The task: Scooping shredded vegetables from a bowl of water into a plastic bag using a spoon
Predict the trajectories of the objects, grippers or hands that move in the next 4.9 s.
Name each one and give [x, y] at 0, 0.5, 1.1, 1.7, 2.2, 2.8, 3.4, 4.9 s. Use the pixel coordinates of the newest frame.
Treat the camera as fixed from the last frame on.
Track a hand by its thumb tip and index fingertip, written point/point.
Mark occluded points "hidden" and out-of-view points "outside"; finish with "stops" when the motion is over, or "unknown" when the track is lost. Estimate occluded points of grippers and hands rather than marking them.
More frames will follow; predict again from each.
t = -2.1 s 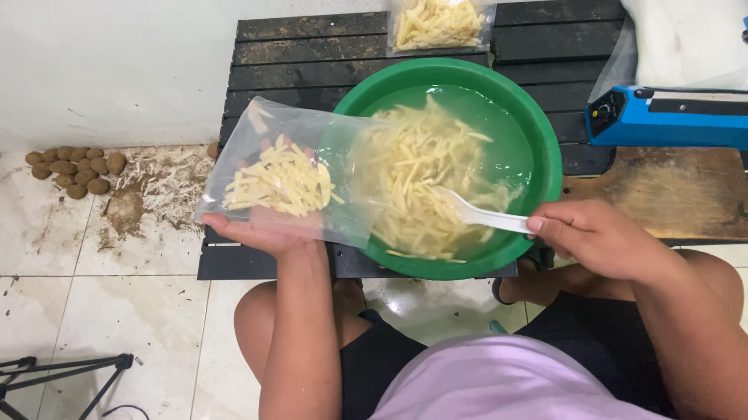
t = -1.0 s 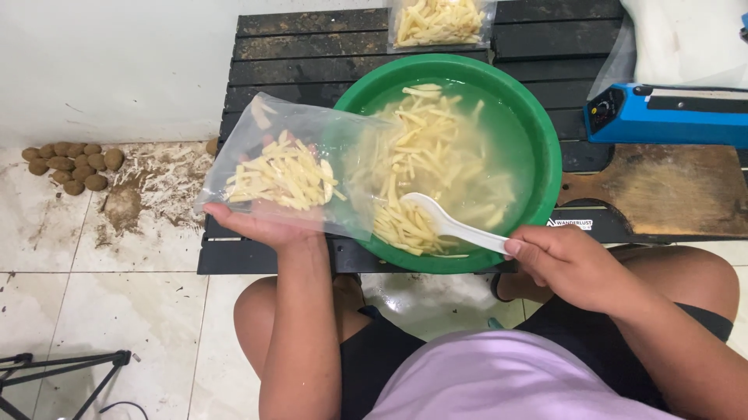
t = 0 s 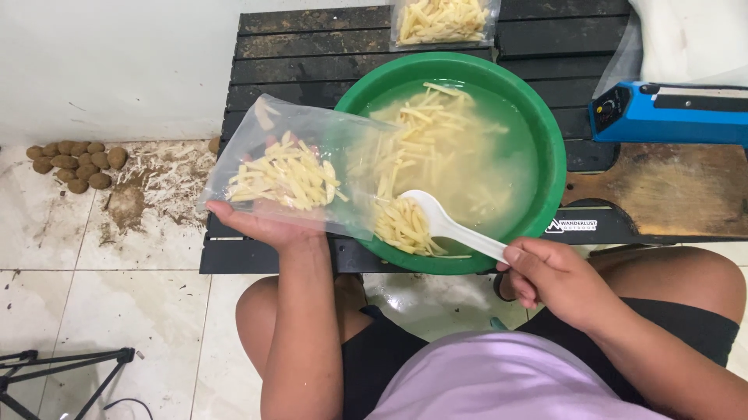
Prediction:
clear plastic bag of potato strips: [294, 170] [294, 169] [292, 168] [288, 169] [292, 167] [290, 167] [291, 168] [271, 167]
white plastic spoon: [452, 229] [461, 215] [440, 231] [478, 182] [515, 153] [473, 207] [442, 213] [419, 233]
left hand: [206, 201]/[239, 152] [211, 203]/[250, 157] [211, 202]/[248, 155] [205, 203]/[245, 158] [210, 200]/[249, 160] [207, 200]/[246, 157] [209, 201]/[245, 157] [186, 212]/[221, 160]
right hand: [512, 251]/[503, 272] [519, 241]/[511, 264] [494, 264]/[509, 274] [522, 218]/[545, 221] [557, 195]/[572, 194] [520, 221]/[513, 222] [466, 226]/[466, 212] [456, 249]/[455, 244]

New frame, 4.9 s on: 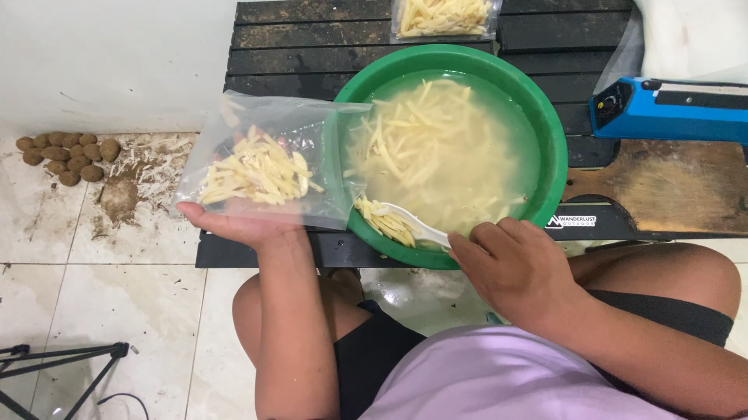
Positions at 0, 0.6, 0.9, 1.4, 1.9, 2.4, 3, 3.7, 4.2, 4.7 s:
white plastic spoon: [420, 230] [423, 227] [421, 226] [427, 220] [430, 215] [481, 192] [548, 170] [545, 168] [551, 165] [571, 155]
left hand: [182, 206]/[218, 154] [180, 209]/[213, 146] [171, 202]/[205, 150] [174, 204]/[207, 152] [174, 201]/[208, 149] [183, 207]/[213, 137] [193, 200]/[221, 141] [193, 202]/[220, 140] [191, 203]/[223, 149] [189, 202]/[225, 157]
right hand: [457, 246]/[456, 240] [456, 250]/[459, 238] [456, 243]/[457, 233] [455, 235]/[458, 219] [460, 227]/[464, 211] [519, 216]/[522, 194] [575, 202]/[576, 180] [569, 200]/[570, 175] [578, 197]/[580, 172] [604, 184]/[604, 161]

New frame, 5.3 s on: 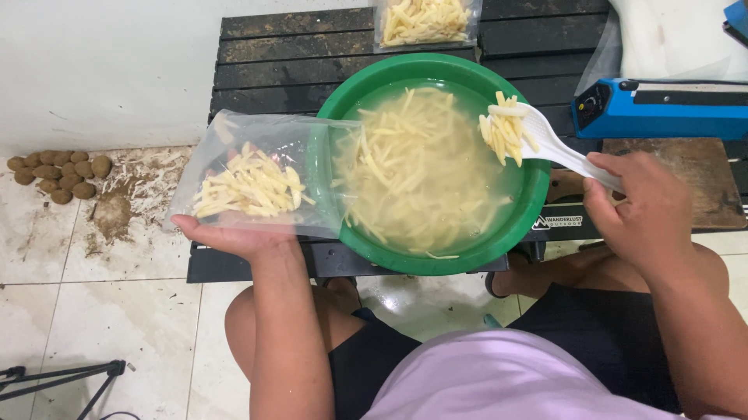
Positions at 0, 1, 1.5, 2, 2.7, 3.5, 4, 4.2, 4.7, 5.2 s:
clear plastic bag of potato strips: [263, 175] [265, 175] [262, 176] [258, 177] [255, 179] [256, 179] [244, 177] stops
white plastic spoon: [557, 152] [540, 159] [503, 136] [443, 149] [418, 142] [460, 134] [417, 206] [402, 211] [397, 218] [396, 218]
left hand: [177, 217]/[203, 156] [180, 215]/[207, 159] [179, 216]/[208, 161] [162, 212]/[199, 168] [160, 215]/[195, 172] [174, 216]/[207, 167] [157, 227]/[188, 157] [153, 229]/[181, 163] [157, 227]/[186, 167] [156, 229]/[188, 172]
right hand: [593, 180]/[592, 157] [571, 190]/[571, 167] [537, 150]/[526, 138] [469, 160]/[460, 142] [443, 152]/[438, 136] [491, 147]/[486, 132] [447, 220]/[440, 200] [435, 228]/[428, 205] [431, 238]/[421, 221] [431, 239]/[421, 221]

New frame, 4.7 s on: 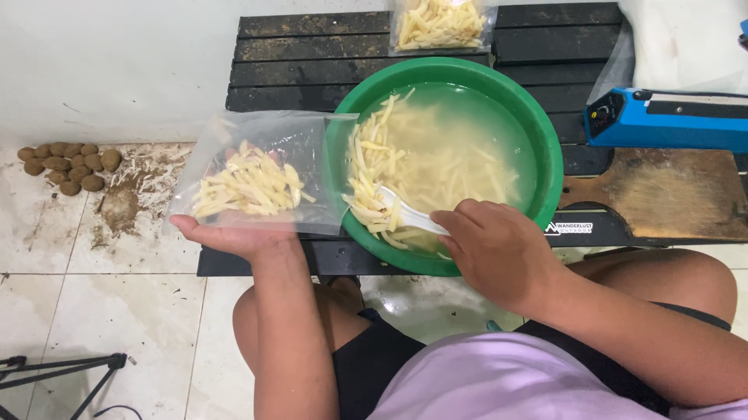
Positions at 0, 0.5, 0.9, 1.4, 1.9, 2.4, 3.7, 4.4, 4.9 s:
white plastic spoon: [413, 217] [411, 217] [413, 217] [415, 218] [432, 208] [545, 162] [549, 155] [563, 141] [555, 148]
left hand: [177, 217]/[206, 160] [176, 219]/[208, 165] [177, 219]/[207, 160] [179, 217]/[212, 161] [179, 218]/[207, 156] [189, 215]/[219, 156] [198, 207]/[220, 151] [196, 214]/[233, 169] [197, 209]/[232, 163]
right hand: [446, 238]/[437, 221] [446, 239]/[437, 221] [445, 239]/[438, 220] [448, 239]/[440, 219] [462, 226]/[457, 206] [576, 190]/[576, 168] [576, 183]/[575, 159] [592, 172]/[592, 148] [583, 177]/[583, 153]

